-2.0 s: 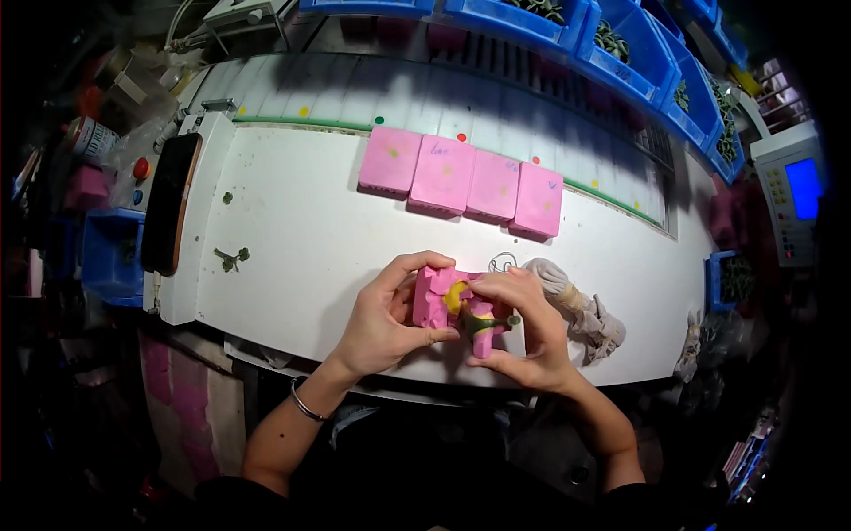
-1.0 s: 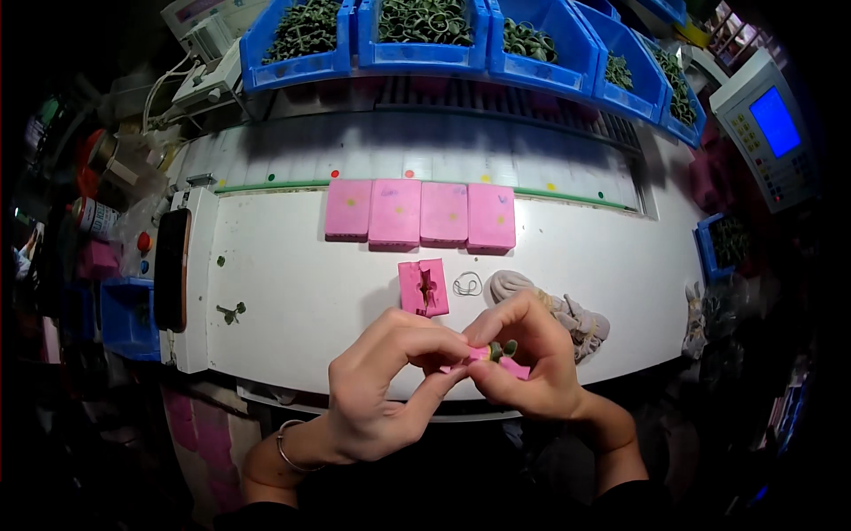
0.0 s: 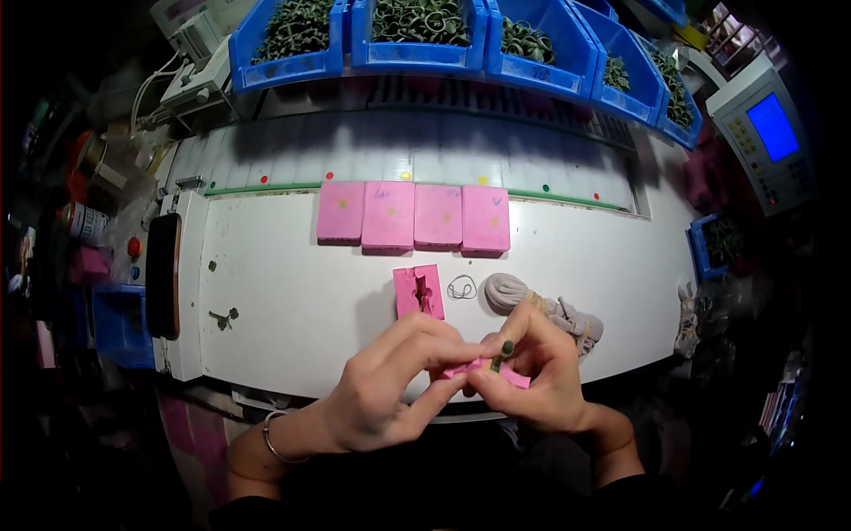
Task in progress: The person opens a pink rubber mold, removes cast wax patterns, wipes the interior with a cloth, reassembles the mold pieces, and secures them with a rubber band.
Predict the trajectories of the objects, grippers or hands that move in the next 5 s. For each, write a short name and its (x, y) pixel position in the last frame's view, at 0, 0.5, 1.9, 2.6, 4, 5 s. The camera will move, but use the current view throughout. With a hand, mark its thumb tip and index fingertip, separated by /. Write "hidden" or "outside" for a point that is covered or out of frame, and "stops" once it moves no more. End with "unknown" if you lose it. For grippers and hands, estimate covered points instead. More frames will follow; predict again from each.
pink and yellow mold core: (487, 370) (496, 396) (450, 370) (421, 367) (446, 373) (396, 280)
green wax pattern: (500, 358) (500, 388) (468, 346) (501, 334) (485, 344) hidden
left hand: (458, 375)/(474, 348) (447, 394)/(455, 378) (434, 334)/(435, 375) (429, 341)/(455, 319) (479, 359)/(487, 319) (386, 279)/(408, 261)
right hand: (467, 379)/(490, 356) (466, 405)/(491, 380) (450, 374)/(477, 358) (534, 328)/(480, 299) (523, 347)/(511, 337) (512, 110)/(503, 97)

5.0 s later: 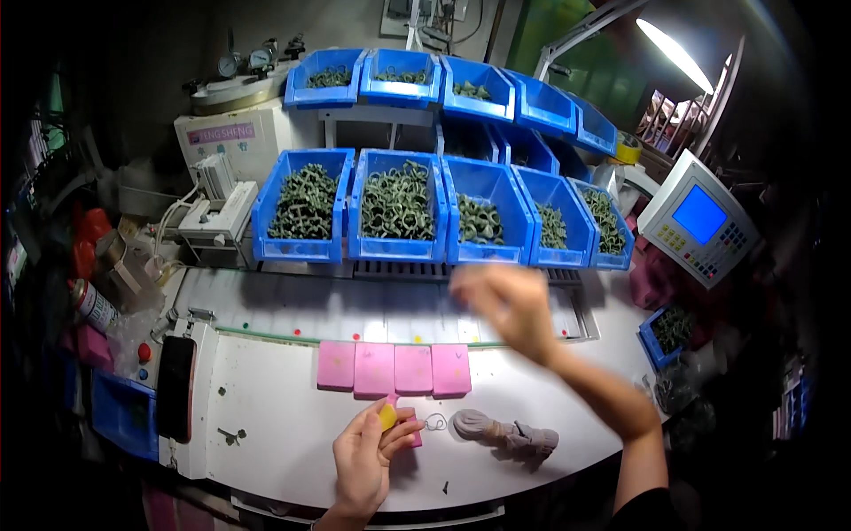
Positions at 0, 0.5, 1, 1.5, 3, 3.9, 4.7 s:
pink and yellow mold core: (387, 416) (472, 445) (469, 421) hidden hidden hidden (460, 434)
bundled gray cloth: (505, 435) (505, 435) (505, 435) (521, 442) (469, 414) (475, 401) (542, 418)
left hand: (379, 415)/(395, 402) (458, 443)/(481, 441) (437, 465)/(452, 454) (406, 413)/(385, 383) (430, 456)/(400, 383) (424, 442)/(393, 377) (419, 434)/(417, 402)
right hand: (470, 292)/(463, 282) (472, 466)/(470, 430) (470, 436)/(474, 406) (467, 431)/(472, 403) (447, 447)/(419, 429) (449, 434)/(421, 418) (466, 454)/(462, 424)

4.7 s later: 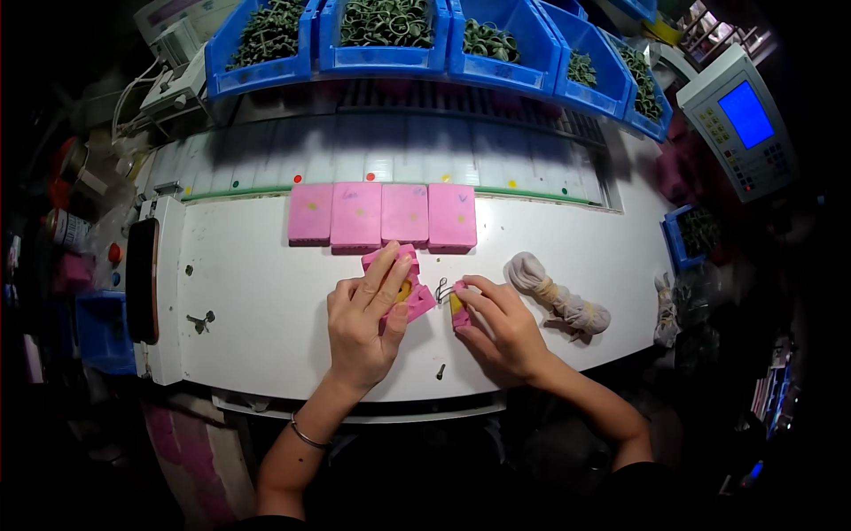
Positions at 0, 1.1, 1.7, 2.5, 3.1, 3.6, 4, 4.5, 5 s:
pink rubber mold: (400, 285) (398, 279) (398, 279) (396, 296) (381, 302) (385, 308) (397, 308) (396, 300) (404, 309)
pink and yellow mold core: (459, 305) (451, 306) (455, 337) (382, 289) (400, 304) hidden hidden hidden hidden
black rubber bands: (443, 289) (443, 289) (443, 289) (443, 289) (443, 289) (443, 289) (443, 289) (443, 289) (472, 283)
left hand: (407, 303)/(405, 260) (447, 312)/(445, 284) (440, 306)/(442, 274) (405, 331)/(402, 277) (399, 341)/(390, 269) (417, 313)/(381, 257) (405, 334)/(399, 276) (399, 328)/(392, 278) (408, 339)/(389, 292)
right hand: (464, 332)/(461, 293) (472, 329)/(477, 302) (467, 366)/(452, 307) (384, 332)/(394, 224) (406, 334)/(403, 241) (407, 330)/(393, 258) (419, 332)/(400, 281) (410, 327)/(412, 281) (484, 280)/(483, 273)

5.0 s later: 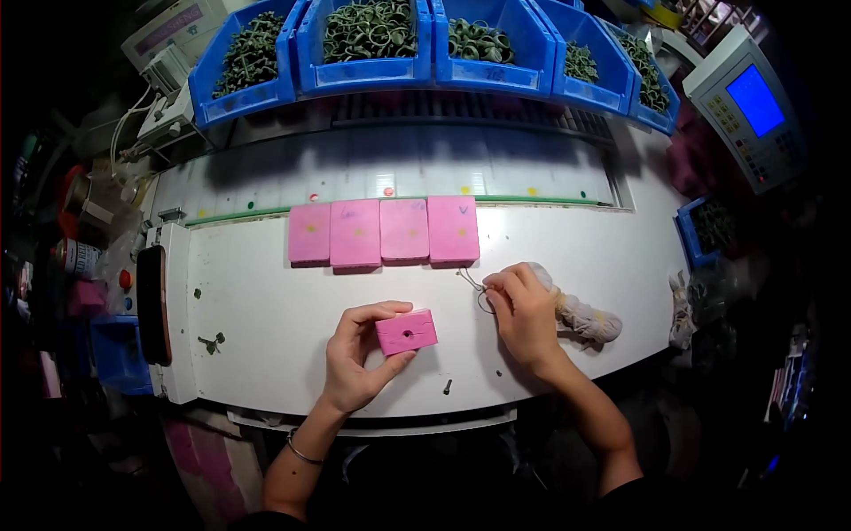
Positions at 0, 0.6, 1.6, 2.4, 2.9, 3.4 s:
pink rubber mold: (406, 332) (403, 328) (403, 328) (416, 344) (446, 357) (361, 325)
black rubber bands: (481, 293) (472, 282) (441, 357) (459, 335) (472, 350) (359, 305)
left hand: (414, 357)/(393, 311) (371, 347)/(370, 308) (454, 370)/(444, 367) (412, 359)/(408, 314) (441, 377)/(446, 329) (335, 330)/(365, 299)
right hand: (491, 292)/(491, 285) (476, 280)/(481, 275) (475, 381)/(451, 323) (452, 355)/(448, 306) (478, 369)/(468, 326) (735, 171)/(738, 161)

